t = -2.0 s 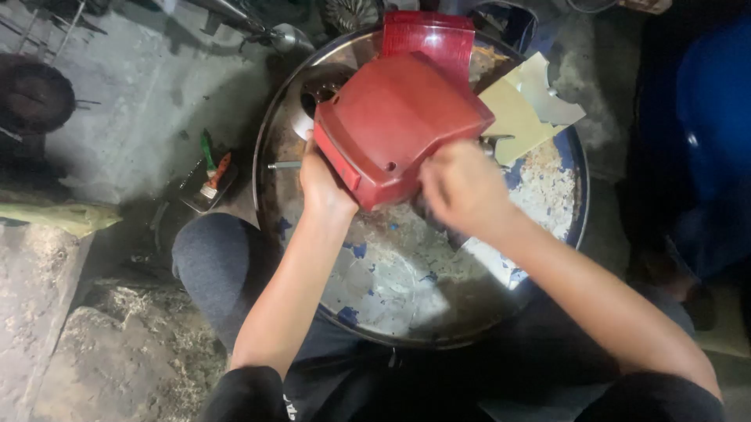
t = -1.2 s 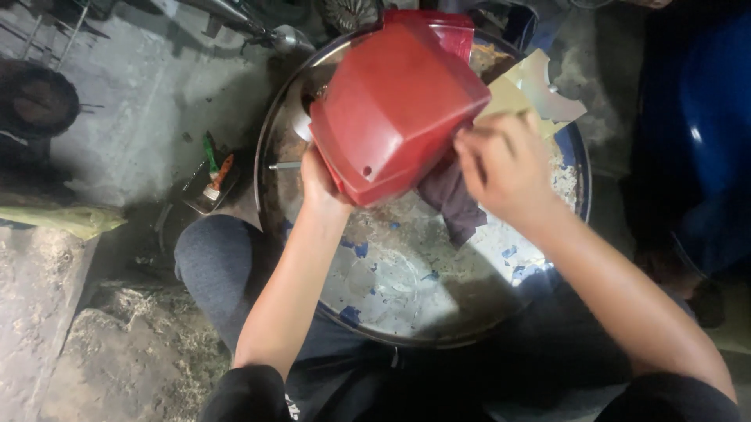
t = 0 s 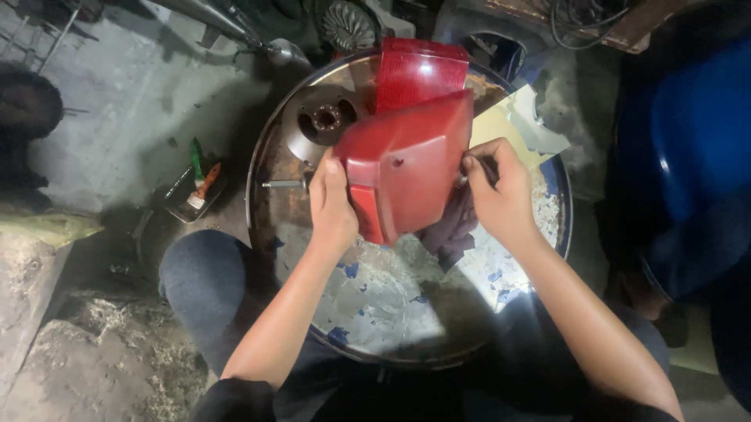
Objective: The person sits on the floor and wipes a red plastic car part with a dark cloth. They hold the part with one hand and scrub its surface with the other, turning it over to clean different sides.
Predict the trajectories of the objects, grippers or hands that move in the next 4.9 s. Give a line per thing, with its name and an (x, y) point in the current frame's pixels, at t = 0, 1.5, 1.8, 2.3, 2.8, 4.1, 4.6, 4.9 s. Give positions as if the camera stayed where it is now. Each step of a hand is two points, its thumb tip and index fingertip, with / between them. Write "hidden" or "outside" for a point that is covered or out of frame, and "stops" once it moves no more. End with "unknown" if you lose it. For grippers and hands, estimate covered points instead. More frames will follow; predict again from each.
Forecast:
dull red plastic tail light cover: (405, 164) (390, 158) (400, 174) (413, 186) (413, 193) (414, 197) (409, 189) (397, 176)
dark purple cloth: (453, 223) (475, 199) (462, 217) (471, 226) (468, 228) (464, 231) (458, 224) (447, 237)
left hand: (331, 158)/(353, 136) (301, 152)/(325, 150) (313, 165)/(337, 159) (337, 159)/(362, 158) (343, 163)/(366, 169) (348, 150)/(365, 173) (343, 146)/(366, 168) (329, 136)/(353, 154)
right hand: (469, 163)/(468, 161) (501, 175)/(519, 147) (465, 191)/(472, 160) (474, 188)/(479, 172) (484, 187)/(486, 168) (470, 194)/(471, 171) (459, 204)/(455, 190) (456, 202)/(452, 186)

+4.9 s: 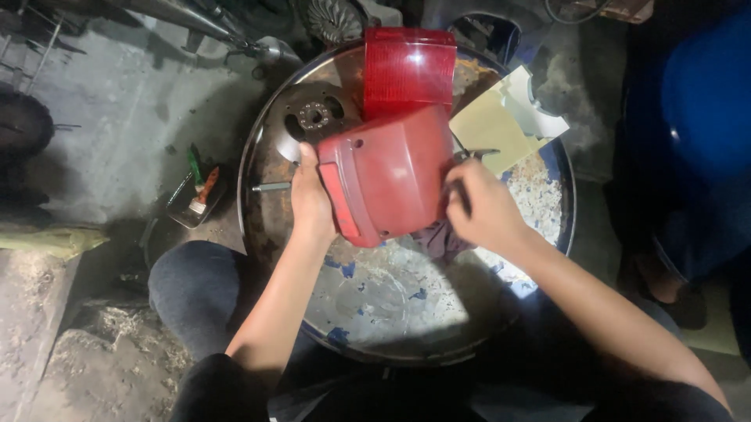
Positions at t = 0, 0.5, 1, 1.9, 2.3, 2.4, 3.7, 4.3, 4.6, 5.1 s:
dull red plastic tail light cover: (386, 173) (380, 162) (384, 166) (391, 180) (387, 183) (387, 184) (389, 193) (392, 193) (397, 191) (400, 190)
dark purple cloth: (444, 232) (441, 223) (422, 224) (425, 217) (430, 219) (425, 206) (431, 226) (432, 221) (423, 218) (428, 213)
left hand: (311, 137)/(340, 153) (290, 142)/(326, 152) (315, 156)/(338, 167) (339, 170)/(357, 199) (321, 157)/(352, 180) (321, 152)/(356, 177) (366, 167)/(375, 170) (367, 173)/(368, 190) (365, 182)/(363, 197) (352, 161)/(364, 189)
right hand: (452, 196)/(447, 179) (456, 192)/(455, 175) (426, 215)/(423, 202) (417, 223)/(412, 212) (423, 209)/(419, 196) (419, 223)/(412, 213) (424, 210)/(421, 199) (425, 208)/(420, 196) (413, 238)/(404, 231) (418, 224)/(412, 214)

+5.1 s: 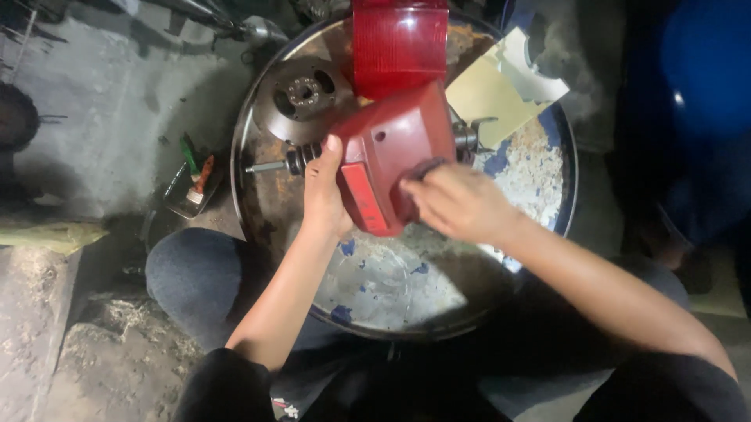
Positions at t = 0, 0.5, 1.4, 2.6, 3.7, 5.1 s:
dull red plastic tail light cover: (393, 156) (384, 152) (368, 143) (366, 144) (372, 150) (375, 158)
dark purple cloth: (425, 182) (437, 195) (427, 194) (415, 189) (418, 200) (418, 209)
left hand: (342, 127)/(356, 157) (314, 128)/(350, 158) (290, 127)/(335, 144) (288, 124)/(331, 141) (305, 137)/(331, 163) (319, 132)/(338, 163)
right hand: (414, 194)/(408, 184) (430, 171)/(424, 160) (425, 173)/(420, 161) (408, 193)/(395, 182) (411, 183)/(394, 173) (409, 185)/(392, 167)

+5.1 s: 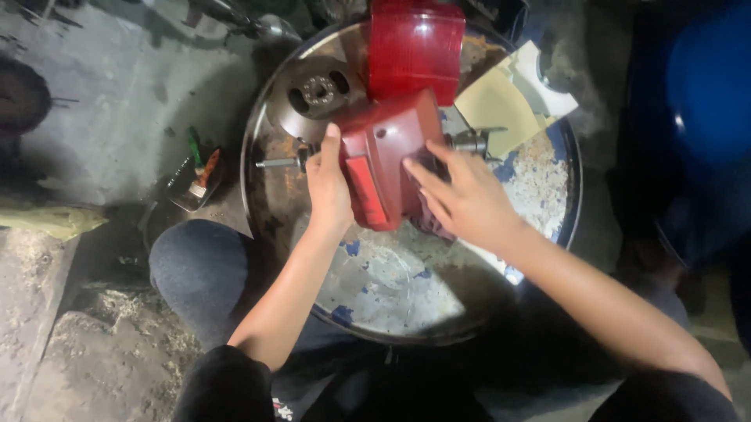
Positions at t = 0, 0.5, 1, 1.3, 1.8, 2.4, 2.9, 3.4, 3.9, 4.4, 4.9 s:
dull red plastic tail light cover: (390, 158) (391, 154) (386, 151) (387, 148) (390, 144) (406, 98) (400, 102) (400, 114) (395, 115) (386, 108) (385, 113)
dark purple cloth: (429, 211) (422, 212) (434, 214) (435, 211) (435, 204) (445, 204) (435, 195) (422, 193) (423, 193) (420, 194) (456, 179)
left hand: (336, 128)/(352, 160) (337, 120)/(355, 153) (328, 119)/(346, 141) (328, 115)/(345, 135) (321, 115)/(339, 133) (330, 61)/(348, 85) (326, 78)/(346, 100) (334, 87)/(351, 111) (326, 87)/(343, 107) (309, 92)/(328, 106) (308, 94)/(324, 103)
right hand: (422, 187)/(407, 168) (422, 201)/(402, 182) (434, 183)/(416, 163) (431, 182)/(414, 168) (440, 177)/(422, 151) (441, 159)/(423, 125) (444, 159)/(428, 131) (431, 190)/(416, 165) (430, 182)/(415, 159) (430, 181)/(416, 157) (416, 206)/(399, 181)

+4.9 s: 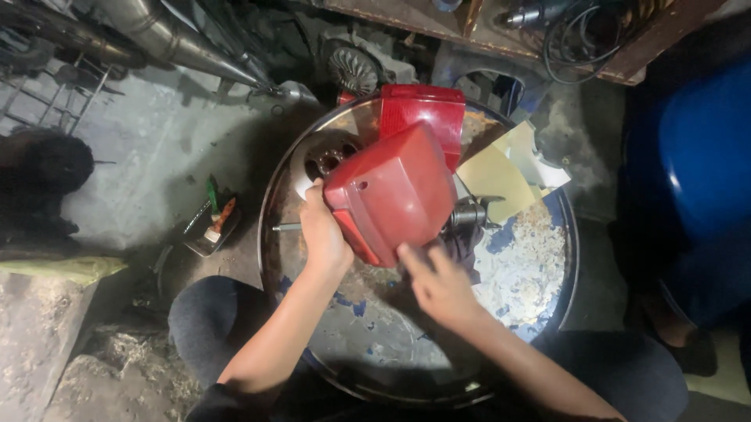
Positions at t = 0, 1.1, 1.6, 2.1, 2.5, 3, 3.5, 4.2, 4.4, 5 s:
dull red plastic tail light cover: (390, 193) (390, 194) (398, 191) (398, 189) (401, 191) (399, 193) (412, 218) (433, 231) (435, 243) (442, 240)
dark purple cloth: (455, 252) (454, 252) (432, 266) (451, 261) (441, 264) (431, 270) (456, 267) (463, 275) (471, 281) (478, 292)
left hand: (321, 179)/(335, 183) (318, 189)/(333, 190) (324, 190)/(344, 189) (327, 190)/(346, 189) (331, 183)/(353, 181) (327, 181)/(346, 183) (349, 189)/(357, 210) (381, 227)/(385, 265) (386, 244)/(382, 265) (431, 279)/(412, 284)
right hand: (418, 275)/(402, 254) (424, 272)/(411, 251) (438, 258)/(425, 238) (478, 230)/(470, 202) (459, 243)/(457, 206) (443, 254)/(445, 215) (473, 234)/(479, 220) (474, 244)/(476, 234) (488, 242)/(489, 234) (489, 226)/(492, 218)

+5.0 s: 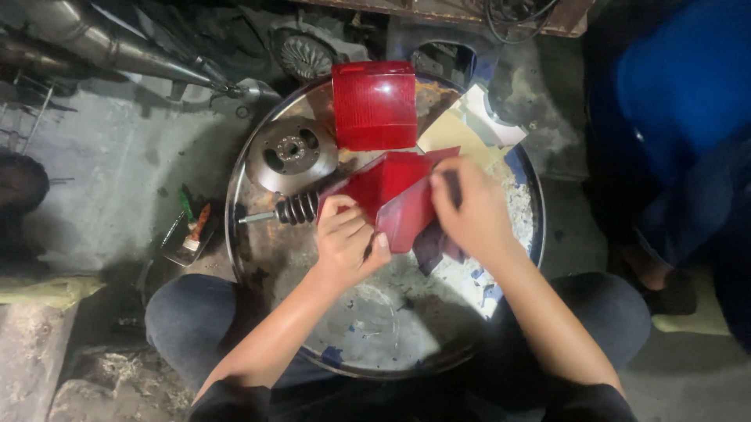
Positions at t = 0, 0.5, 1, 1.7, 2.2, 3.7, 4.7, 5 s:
dull red plastic tail light cover: (391, 197) (385, 196) (381, 195) (382, 193) (379, 190) (372, 175) stops
dark purple cloth: (434, 244) (432, 243) (418, 243) (422, 243) (413, 248) (413, 235) (421, 229) (420, 226)
left hand: (383, 234)/(370, 246) (380, 234)/(369, 242) (382, 233)/(369, 243) (380, 228)/(367, 238) (378, 227)/(365, 237) (381, 229)/(367, 236) (374, 225)/(360, 236) (358, 216)/(350, 232)
right hand: (436, 178)/(439, 170) (433, 175)/(435, 166) (408, 204)/(417, 198) (421, 179)/(429, 174) (400, 203)/(408, 196) (397, 211)/(402, 199) (415, 175)/(422, 166) (411, 174)/(416, 167)

